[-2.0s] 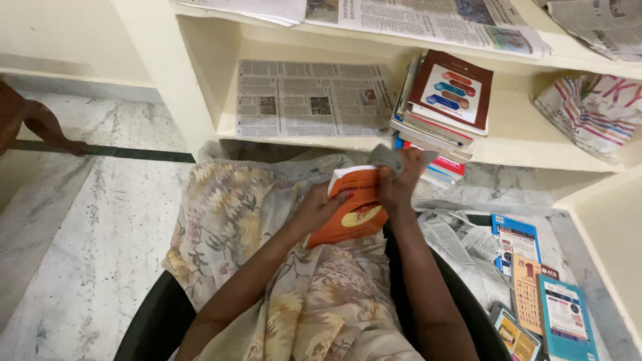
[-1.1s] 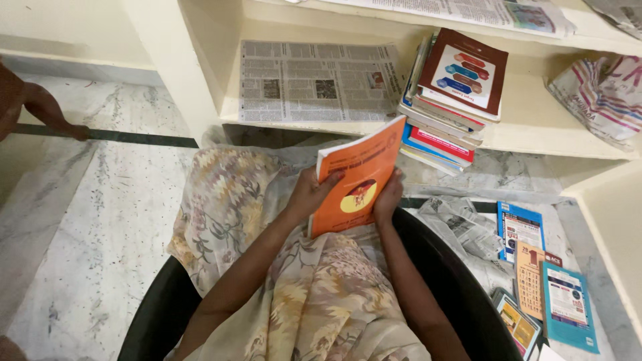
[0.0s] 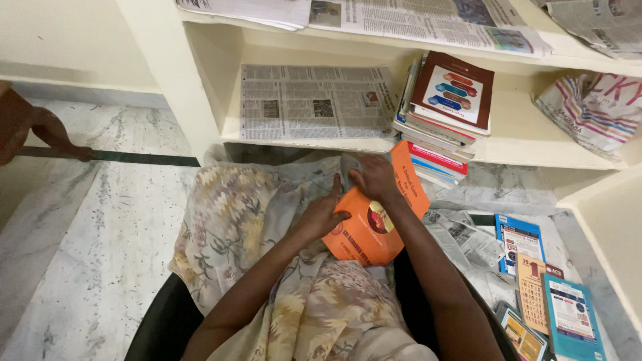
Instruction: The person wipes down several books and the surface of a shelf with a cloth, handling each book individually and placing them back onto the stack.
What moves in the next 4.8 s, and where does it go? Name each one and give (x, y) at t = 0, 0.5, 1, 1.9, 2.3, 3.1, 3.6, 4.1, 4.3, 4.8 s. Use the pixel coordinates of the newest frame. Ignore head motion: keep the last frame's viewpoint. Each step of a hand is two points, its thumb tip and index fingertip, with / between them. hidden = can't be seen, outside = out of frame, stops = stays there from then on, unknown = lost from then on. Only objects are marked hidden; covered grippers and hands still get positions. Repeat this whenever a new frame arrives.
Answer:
orange book: (379, 216) (387, 208) (363, 199) (324, 186) (320, 189) (340, 190) (351, 176) (367, 63) outside outside
gray cloth: (353, 164) (434, 137) (376, 154) (326, 157) (355, 183) hidden hidden hidden (395, 70) outside
left hand: (349, 217)/(334, 173) (359, 216)/(349, 165) (355, 198)/(350, 187) (297, 167)/(305, 162) (282, 164)/(304, 162) (328, 183)/(328, 173) (324, 176)/(329, 170) (310, 133)/(275, 77) outside outside
right hand: (350, 172)/(359, 164) (465, 150)/(452, 149) (396, 152)/(399, 146) (323, 167)/(331, 144) (347, 207)/(347, 187) (372, 198)/(374, 183) (399, 161)/(385, 153) (417, 107)/(409, 92) outside outside

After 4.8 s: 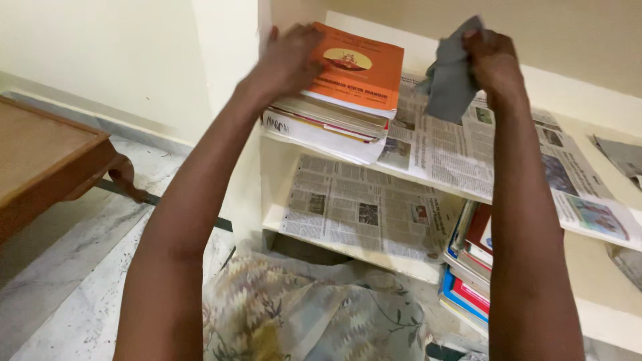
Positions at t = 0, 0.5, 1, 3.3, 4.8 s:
orange book: (351, 67) (332, 60) stops
gray cloth: (453, 75) (317, 57) (376, 50) (517, 149) (515, 177)
left hand: (324, 67)/(321, 37) (338, 98)/(302, 48) (336, 96)/(294, 33) unknown
right hand: (470, 35)/(468, 55) (326, 66)/(321, 51) (376, 60)/(379, 48) (515, 156)/(520, 148) (525, 179)/(524, 180)

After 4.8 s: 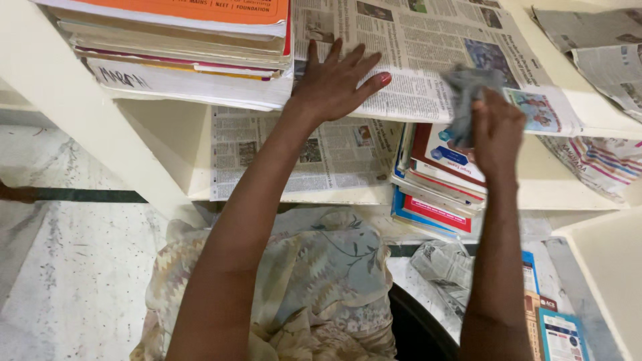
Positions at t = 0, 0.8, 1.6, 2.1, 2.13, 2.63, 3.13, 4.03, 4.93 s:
gray cloth: (469, 98) (472, 44) (482, 89) (440, 95) (429, 95) (581, 120) (417, 27) (421, 66) (419, 76)
left hand: (385, 78)/(378, 46) (383, 62)/(346, 30) (374, 54)/(346, 31) (376, 56)/(350, 35) (375, 56)/(350, 35) (374, 58)/(352, 40) (369, 51)/(347, 35) (382, 81)/(352, 40) (374, 87)/(374, 45)
right hand: (480, 101)/(479, 99) (424, 50)/(426, 30) (453, 106)/(451, 83) (393, 127)/(406, 90) (383, 125)/(393, 90) (581, 118)/(579, 113) outside (477, 64)/(483, 69) (443, 69)/(437, 61)

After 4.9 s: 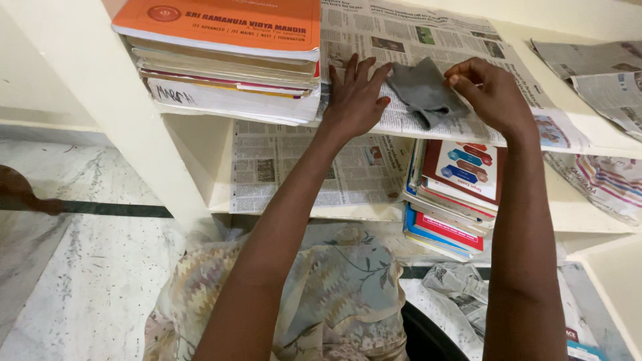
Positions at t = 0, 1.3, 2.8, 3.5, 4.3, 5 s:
gray cloth: (426, 90) hidden (462, 70) (388, 103) (369, 98) (358, 81)
left hand: (386, 100)/(387, 64) (371, 52)/(356, 26) (389, 79)/(367, 58) (386, 72)/(368, 58) (377, 137)/(354, 105) (375, 141)/(361, 111)
right hand: (447, 84)/(442, 77) (334, 90)/(336, 59) (459, 75)/(456, 57) (379, 115)/(377, 99) (376, 99)/(358, 90) (324, 45)/(328, 20)

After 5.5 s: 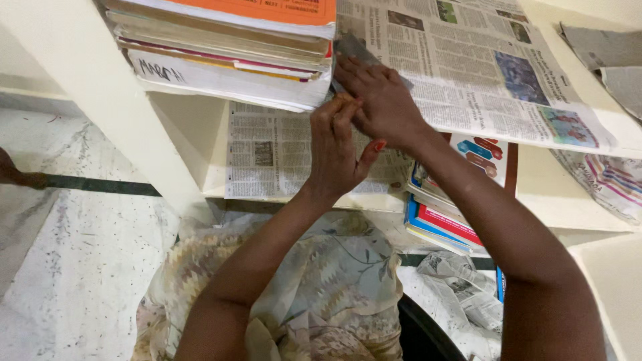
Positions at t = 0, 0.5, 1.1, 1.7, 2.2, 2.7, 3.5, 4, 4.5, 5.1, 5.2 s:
gray cloth: (359, 58) (462, 112) (637, 110) (555, 109) (449, 111) outside (481, 74) (521, 73) (475, 111) (637, 199) outside
left hand: (387, 141)/(359, 100) (407, 150)/(400, 98) (398, 144)/(408, 100) (401, 143)/(426, 106) (399, 150)/(424, 117) (392, 154)/(427, 117) (391, 163)/(422, 121) (388, 163)/(424, 121) (394, 161)/(425, 119) (405, 165)/(432, 131) (426, 169)/(439, 153)
right hand: (343, 105)/(337, 70) (443, 132)/(448, 112) outside (546, 115)/(542, 108) (452, 133)/(449, 111) outside (436, 78)/(428, 64) (473, 70)/(473, 52) (438, 119)/(436, 93) outside outside

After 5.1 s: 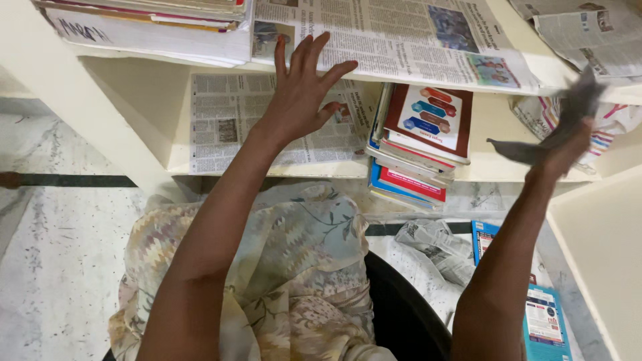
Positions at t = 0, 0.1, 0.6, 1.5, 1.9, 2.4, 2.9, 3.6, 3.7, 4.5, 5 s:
gray cloth: (562, 122) (587, 157) (626, 235) (262, 143) (304, 131) (292, 125) (276, 138) (267, 145) (268, 144) (253, 149) (303, 129)
maroon book with white panel: (429, 118) (429, 118) (438, 114) (273, 144) (262, 145) (271, 141) stops
left hand: (336, 102)/(351, 63) (353, 102)/(360, 83) (395, 121)/(384, 122) (207, 123)/(206, 125) (210, 128)/(207, 118) (219, 134)/(217, 126) (219, 140)/(214, 127) (244, 156)/(237, 145) (242, 153)/(238, 144) (225, 139)/(218, 127) (229, 155)/(218, 136)
right hand: (582, 122)/(580, 108) (626, 170)/(626, 139) outside (236, 153)/(240, 145) (272, 134)/(277, 117) (272, 119)/(279, 102) (259, 135)/(263, 118) (288, 132)/(292, 115) (288, 131)/(291, 116) (255, 131)/(253, 119) (273, 128)/(274, 121)

